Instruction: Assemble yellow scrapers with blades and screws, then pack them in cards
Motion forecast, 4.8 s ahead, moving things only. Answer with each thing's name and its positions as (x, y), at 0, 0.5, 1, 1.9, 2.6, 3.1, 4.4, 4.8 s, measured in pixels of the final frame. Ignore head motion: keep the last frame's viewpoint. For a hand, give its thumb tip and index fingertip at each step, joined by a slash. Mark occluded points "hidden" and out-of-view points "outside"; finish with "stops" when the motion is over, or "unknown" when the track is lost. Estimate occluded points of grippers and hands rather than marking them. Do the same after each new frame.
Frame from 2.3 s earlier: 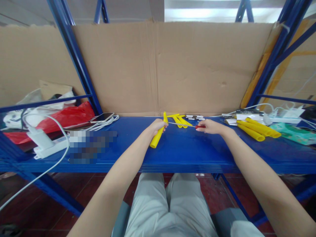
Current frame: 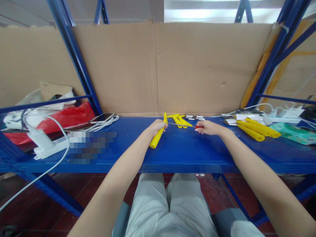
yellow plastic scraper: (160, 132) (160, 132) (160, 133) (158, 132) (173, 127) (171, 129) stops
left hand: (167, 127)/(167, 126) (167, 127)/(167, 126) (167, 127)/(167, 126) (165, 124)/(166, 123) (173, 129)/(177, 122) (175, 130)/(180, 124) stops
right hand: (195, 130)/(198, 131) (194, 130)/(198, 132) (195, 130)/(198, 129) (195, 129)/(197, 129) (198, 133)/(199, 132) (197, 130)/(198, 132) (203, 124)/(198, 125) (202, 123)/(199, 125)

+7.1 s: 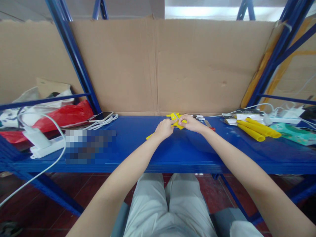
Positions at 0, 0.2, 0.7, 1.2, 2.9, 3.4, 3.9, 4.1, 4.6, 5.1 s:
left hand: (173, 127)/(176, 120) (173, 127)/(176, 120) (173, 126)/(176, 120) (173, 126)/(176, 120) (180, 121)/(175, 112) (181, 123)/(177, 114) (181, 124)/(178, 115) (180, 124)/(178, 116) (181, 127)/(180, 118) (181, 127)/(180, 119)
right hand: (180, 123)/(179, 125) (180, 123)/(179, 125) (177, 123)/(178, 121) (180, 125)/(178, 118) (205, 123)/(201, 123) (203, 124)/(202, 123) unknown

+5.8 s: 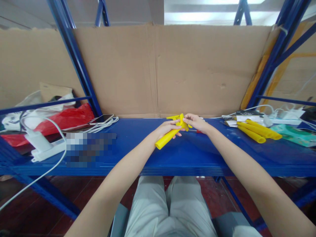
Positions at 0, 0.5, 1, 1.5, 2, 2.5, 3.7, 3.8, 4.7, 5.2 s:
yellow plastic scraper: (171, 134) (171, 132) (171, 132) (166, 130) (162, 130) stops
red-handled screwdriver: (197, 131) (197, 131) (197, 131) (197, 131) (196, 131) (196, 129) (195, 123) stops
left hand: (181, 127)/(183, 119) (180, 125)/(180, 116) (180, 125)/(179, 116) (174, 122)/(172, 113) (168, 123)/(166, 116) (166, 123)/(163, 118) (167, 124)/(165, 118) stops
right hand: (181, 119)/(183, 121) (180, 117)/(180, 120) (180, 116)/(179, 120) (190, 123)/(191, 122) (200, 136)/(202, 133) (199, 132)/(201, 130) (198, 127)/(200, 125) (198, 127)/(200, 125) (194, 129)/(199, 126) (193, 128)/(199, 128)

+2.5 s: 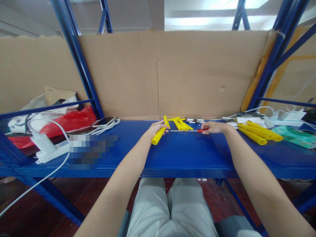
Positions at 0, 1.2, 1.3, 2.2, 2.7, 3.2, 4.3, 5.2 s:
red-handled screwdriver: (197, 131) (196, 125) (196, 125) (195, 126) stops
right hand: (200, 134)/(201, 132) (199, 129)/(201, 127) (199, 129)/(201, 127) (195, 131)/(200, 128) (194, 130)/(200, 130) (193, 130)/(199, 131) stops

